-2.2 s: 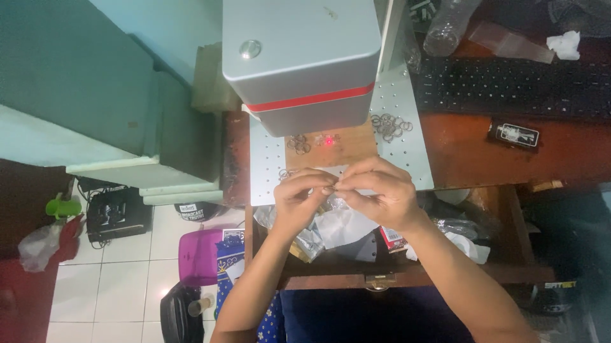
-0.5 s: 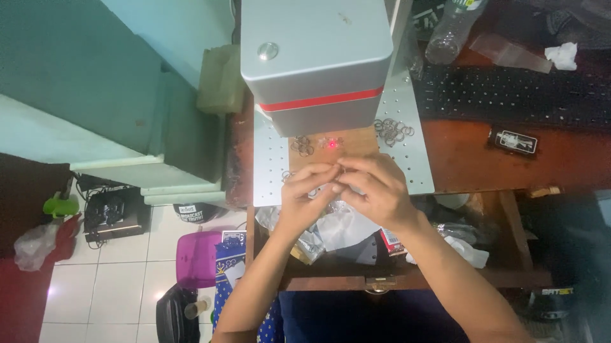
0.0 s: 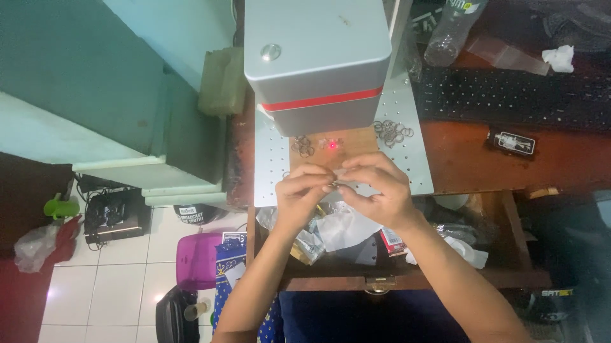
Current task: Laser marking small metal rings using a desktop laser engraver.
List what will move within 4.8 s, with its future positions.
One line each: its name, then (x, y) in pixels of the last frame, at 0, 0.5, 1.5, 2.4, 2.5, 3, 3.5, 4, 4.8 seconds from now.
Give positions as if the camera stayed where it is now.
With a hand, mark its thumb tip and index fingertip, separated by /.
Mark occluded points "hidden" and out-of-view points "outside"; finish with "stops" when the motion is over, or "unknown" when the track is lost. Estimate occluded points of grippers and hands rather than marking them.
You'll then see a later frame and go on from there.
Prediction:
small metal ring: (335, 184) (334, 169) (330, 145) stops
left hand: (339, 183)/(335, 176) (334, 172)/(333, 164) (325, 145)/(325, 141) stops
right hand: (335, 180)/(341, 177) (337, 168)/(336, 166) (335, 143)/(336, 137) (338, 146)/(339, 139) (339, 145)/(340, 140) stops

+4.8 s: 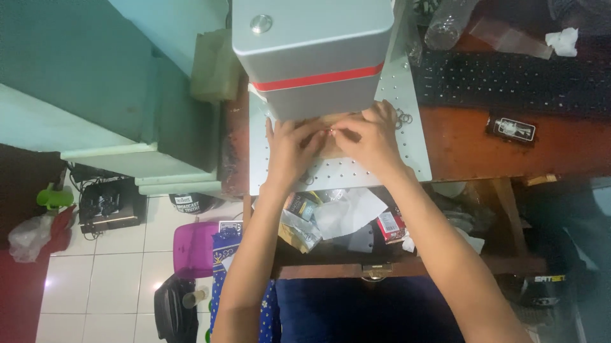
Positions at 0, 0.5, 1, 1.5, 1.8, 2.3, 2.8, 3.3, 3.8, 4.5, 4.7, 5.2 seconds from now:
small metal ring: (329, 131) (326, 163) (330, 194) (343, 246) (346, 266) (346, 251) (391, 122) hidden hidden hidden hidden hidden
small metal ring: hidden hidden hidden hidden hidden hidden hidden (298, 183) (308, 178) (331, 195) (332, 180) (327, 141)
left hand: (323, 132)/(325, 129) (328, 163)/(327, 157) (320, 192)/(320, 192) (335, 245)/(335, 241) (338, 259)/(342, 257) (338, 248)/(341, 247) (288, 192)/(286, 183) (291, 189)/(293, 182) (297, 183)/(297, 174) (328, 194)/(330, 191) (331, 177)/(331, 177) (325, 142)/(326, 139)
right hand: (337, 131)/(338, 128) (330, 158)/(329, 161) (333, 191)/(338, 195) (355, 254)/(355, 237) (359, 271)/(361, 260) (354, 260)/(361, 249) (387, 121)/(390, 119) (310, 192)/(305, 187) (315, 178)/(312, 174) (335, 186)/(328, 184) (337, 170)/(326, 170) (330, 143)/(330, 133)

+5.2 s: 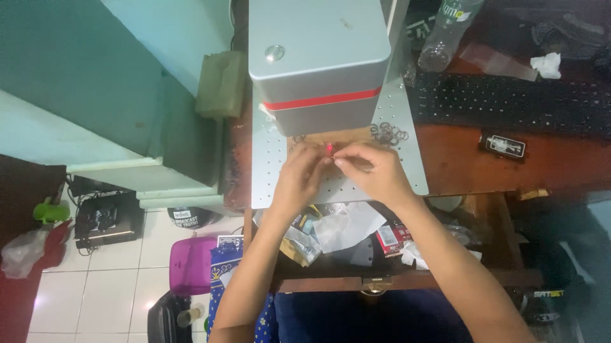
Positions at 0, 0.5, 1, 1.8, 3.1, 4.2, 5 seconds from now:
left hand: (329, 159)/(331, 156) (331, 162)/(333, 159) (318, 151)/(318, 148) (323, 151)/(322, 148) stops
right hand: (335, 160)/(334, 150) (336, 165)/(338, 158) (339, 147)/(338, 145) stops

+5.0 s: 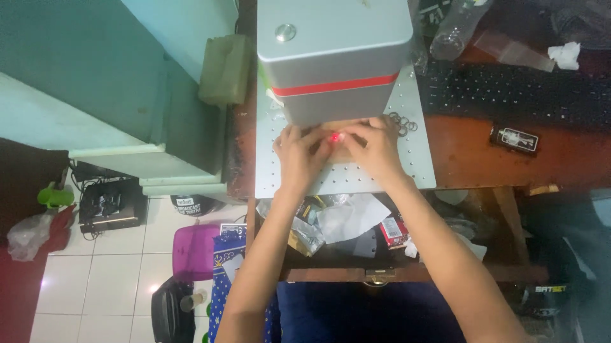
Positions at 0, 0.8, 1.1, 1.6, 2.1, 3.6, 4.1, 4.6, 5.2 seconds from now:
small metal ring: hidden hidden hidden (332, 150) (328, 155) (335, 137) stops
left hand: (328, 142)/(329, 136) (289, 126)/(292, 111) (300, 130)/(302, 121) (331, 152)/(331, 146) (326, 154)/(328, 153) (325, 143)/(323, 135) (327, 143)/(328, 137) stops
right hand: (342, 134)/(343, 130) (313, 157)/(315, 147) (322, 143)/(322, 139) (338, 142)/(336, 144) (338, 149)/(333, 150) (343, 136)/(342, 134) stops

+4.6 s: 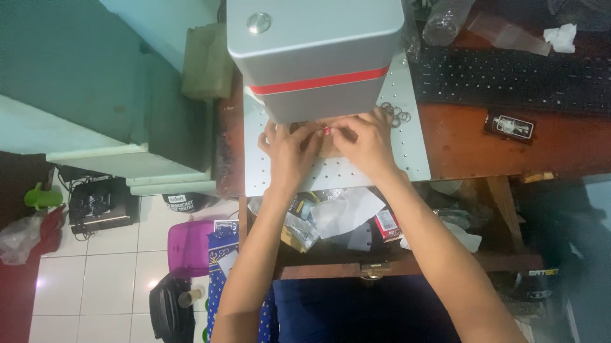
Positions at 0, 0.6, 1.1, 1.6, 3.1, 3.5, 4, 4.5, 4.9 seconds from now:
small metal ring: (327, 131) (326, 130) (325, 130) (325, 131) (327, 129) (388, 119) hidden hidden hidden
left hand: (314, 139)/(317, 131) (317, 136)/(318, 133) (317, 138)/(317, 133) (317, 140)/(316, 133) (318, 136)/(318, 130) (297, 129)/(301, 122) (283, 125)/(284, 111) (326, 141)/(321, 130) (315, 142)/(314, 134)
right hand: (335, 132)/(334, 127) (333, 130)/(334, 127) (332, 132)/(332, 127) (332, 131)/(331, 126) (335, 130)/(337, 126) (392, 117)/(398, 116) (316, 136)/(316, 128) (326, 140)/(317, 134) (327, 144)/(326, 137)

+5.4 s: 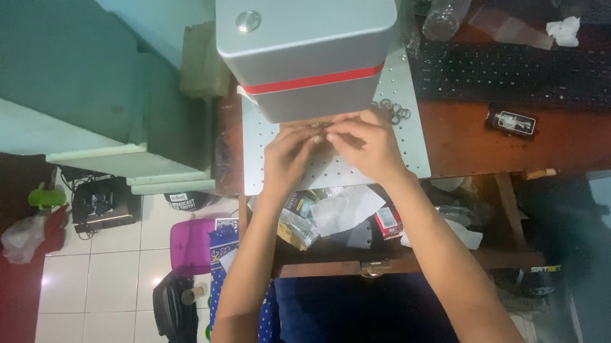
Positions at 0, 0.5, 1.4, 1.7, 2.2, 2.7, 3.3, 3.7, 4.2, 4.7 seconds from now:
small metal ring: (323, 134) (323, 128) (324, 129) (324, 129) (324, 128) (325, 129) (350, 264) (360, 278) (363, 289) (376, 293)
left hand: (322, 137)/(323, 131) (314, 129)/(314, 127) (314, 134)/(318, 128) (314, 135)/(316, 129) (315, 133)/(316, 129) (315, 135)/(316, 131) (346, 268)/(355, 258) (358, 281)/(364, 273) (363, 290)/(364, 281) (366, 298)/(374, 288)
right hand: (330, 136)/(329, 131) (330, 124)/(329, 117) (325, 124)/(324, 120) (328, 126)/(324, 123) (330, 125)/(329, 122) (332, 126)/(329, 124) (354, 267)/(358, 252) (365, 282)/(371, 270) (368, 292)/(369, 281) (384, 293)/(379, 283)

